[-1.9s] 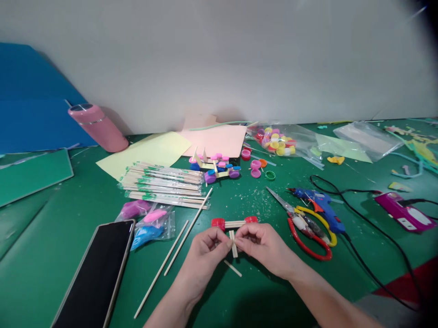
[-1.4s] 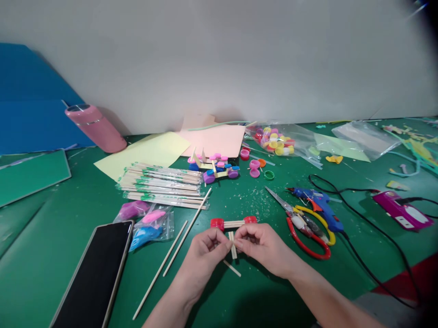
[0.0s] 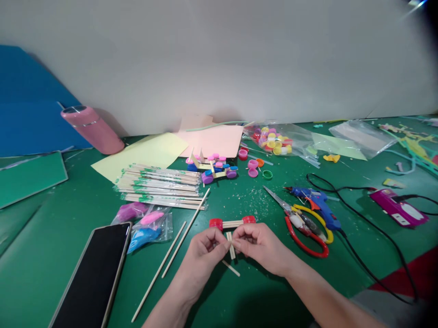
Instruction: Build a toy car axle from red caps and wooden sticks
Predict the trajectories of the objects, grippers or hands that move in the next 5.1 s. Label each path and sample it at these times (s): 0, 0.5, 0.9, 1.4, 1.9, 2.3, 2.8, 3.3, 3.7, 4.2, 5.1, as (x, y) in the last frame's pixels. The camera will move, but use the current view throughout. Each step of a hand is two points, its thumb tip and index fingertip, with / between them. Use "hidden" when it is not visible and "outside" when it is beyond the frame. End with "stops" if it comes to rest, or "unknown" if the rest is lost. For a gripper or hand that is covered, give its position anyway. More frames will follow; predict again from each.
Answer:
blue hot glue gun: (317, 202) (317, 202) (317, 202) (317, 202) (317, 202) (317, 202) (317, 202) (317, 202) (316, 200) (332, 194) (285, 233)
left hand: (232, 240)/(225, 251) (233, 241)/(225, 252) (232, 239)/(224, 250) (233, 241)/(226, 252) (235, 245)/(227, 255) (234, 243)/(226, 253) (226, 236)/(220, 247) (227, 237)/(221, 247) (228, 236)/(221, 245) (227, 235)/(220, 245) (224, 237)/(220, 245)
right hand: (229, 244)/(234, 250) (229, 244)/(234, 250) (231, 243)/(230, 242) (230, 270)/(224, 231) (231, 272)/(226, 239) (232, 279)/(227, 228) (236, 270)/(234, 269) (313, 207)/(313, 219) (318, 211)/(322, 202) (321, 209)/(317, 211) (285, 252)/(273, 242)

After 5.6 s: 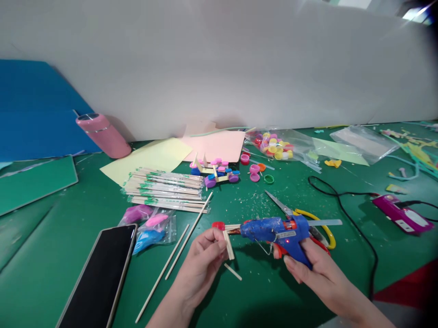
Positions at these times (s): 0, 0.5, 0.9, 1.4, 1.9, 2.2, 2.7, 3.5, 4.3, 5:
blue hot glue gun: (285, 233) (284, 234) (286, 235) (287, 236) (288, 237) (288, 237) (290, 241) (292, 244) (293, 247) (295, 251)
right hand: (286, 256)/(276, 251) (285, 256)/(278, 253) (286, 256)/(279, 253) (287, 256)/(280, 255) (288, 257)/(281, 256) (288, 257)/(281, 255) (290, 261)/(281, 259) (291, 265)/(283, 265) (292, 267)/(283, 267) (295, 272)/(287, 272)

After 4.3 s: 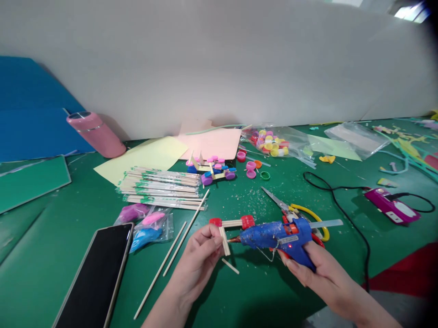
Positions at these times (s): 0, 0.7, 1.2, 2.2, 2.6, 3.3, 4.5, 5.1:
short wooden stick: (230, 266) (230, 266) (230, 266) (230, 266) (230, 266) (230, 266) (237, 245) (236, 245)
blue hot glue gun: (285, 238) (288, 242) (290, 245) (297, 231) (318, 192) (311, 197) stops
left hand: (223, 237)/(219, 244) (224, 236)/(219, 244) (223, 236)/(218, 244) (225, 235)/(219, 243) (226, 235)/(220, 243) (221, 232)/(216, 240) (233, 239)/(227, 250) (233, 239)/(227, 249)
right hand: (287, 259)/(278, 259) (290, 263)/(282, 264) (293, 267)/(285, 266) (297, 253)/(292, 251) (319, 200)/(317, 203) (245, 260)/(241, 258) (234, 244)/(238, 242) (232, 243)/(236, 242)

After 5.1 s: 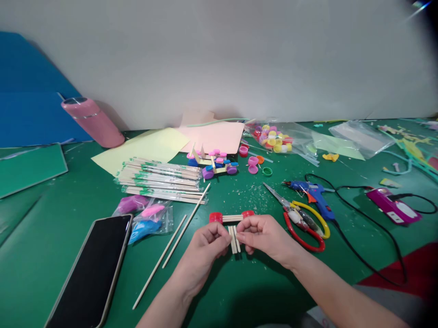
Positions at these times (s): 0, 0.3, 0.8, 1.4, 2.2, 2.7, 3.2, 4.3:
right hand: (234, 238)/(237, 237) (234, 236)/(237, 236) (233, 236)/(237, 236) (236, 236)/(237, 245) (234, 239)/(238, 247) (233, 243)/(236, 245) (233, 247)/(237, 246) (237, 238)/(241, 244)

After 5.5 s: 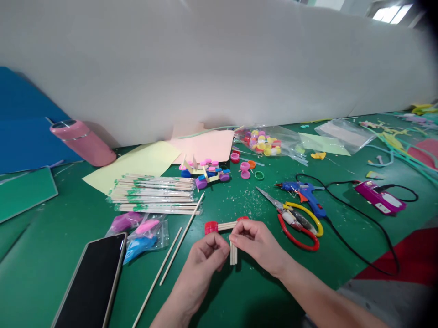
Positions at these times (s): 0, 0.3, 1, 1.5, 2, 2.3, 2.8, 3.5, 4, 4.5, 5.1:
bundle of short wooden sticks: (233, 251) (235, 244) (233, 248) (234, 242) (233, 242) (236, 245) (237, 248) (235, 246) (230, 239) (230, 258) (227, 257)
left hand: (231, 244)/(227, 256) (242, 254)/(239, 261) (238, 259)/(239, 266) (237, 251)/(240, 254) (234, 249)/(237, 255) (241, 255)/(243, 262) (243, 258)/(246, 266) (243, 255)/(244, 266) (238, 247)/(240, 263) (230, 242)/(230, 247) (228, 240)/(226, 250)
right hand: (229, 236)/(236, 244) (231, 230)/(239, 238) (233, 254)/(226, 251) (233, 249)/(228, 244) (237, 245)/(231, 237) (239, 240)/(236, 244) (237, 244)/(236, 251) (235, 239)/(236, 247) (232, 240)/(236, 250) (229, 253)/(233, 266) (229, 264)/(238, 276)

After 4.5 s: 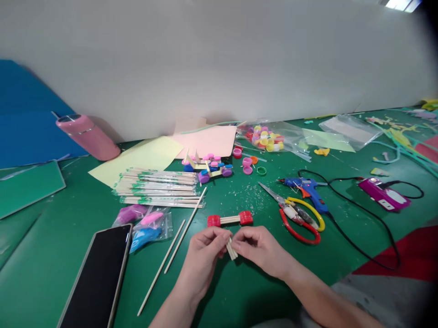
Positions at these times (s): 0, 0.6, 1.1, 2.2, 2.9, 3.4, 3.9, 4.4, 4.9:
bundle of short wooden sticks: (231, 249) (229, 248) (229, 243) (232, 242) (221, 232) (225, 234) (229, 236) (231, 235) (231, 232)
left hand: (232, 233)/(232, 239) (230, 232)/(228, 241) (227, 228)/(235, 231) (237, 244)/(242, 256) (219, 223)/(224, 225) (219, 224)/(228, 228) (221, 225)/(231, 233) (240, 239)/(241, 251) (239, 240)/(241, 254)
right hand: (231, 244)/(235, 256) (231, 254)/(239, 266) (231, 251)/(237, 262) (236, 254)/(240, 262) (285, 213)/(287, 232) (269, 225)/(271, 201) (237, 236)/(231, 235) (233, 222)/(232, 226) (230, 230)/(236, 239)

